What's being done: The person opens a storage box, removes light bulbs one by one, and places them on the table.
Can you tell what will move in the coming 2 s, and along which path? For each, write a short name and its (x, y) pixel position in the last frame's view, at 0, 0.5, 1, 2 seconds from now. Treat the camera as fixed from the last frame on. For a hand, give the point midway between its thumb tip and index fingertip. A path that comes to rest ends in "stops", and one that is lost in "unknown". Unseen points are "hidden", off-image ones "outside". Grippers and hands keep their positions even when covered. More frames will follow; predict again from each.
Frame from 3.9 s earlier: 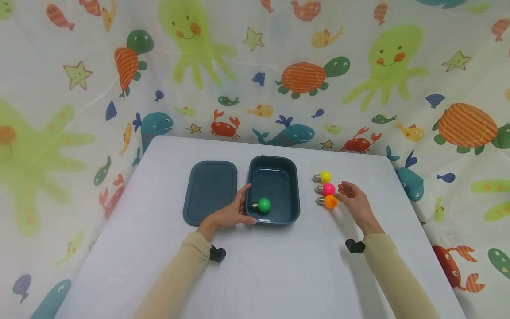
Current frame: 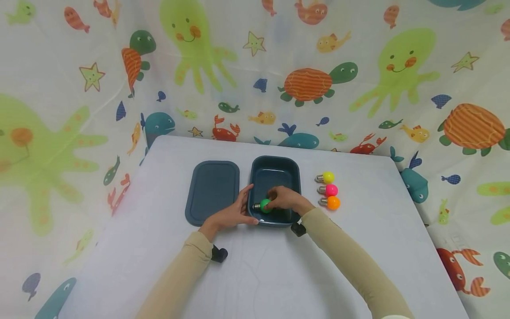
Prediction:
green light bulb: (265, 206) (268, 200) (279, 194) (320, 192)
right hand: (261, 202) (265, 196) (277, 189) (319, 188)

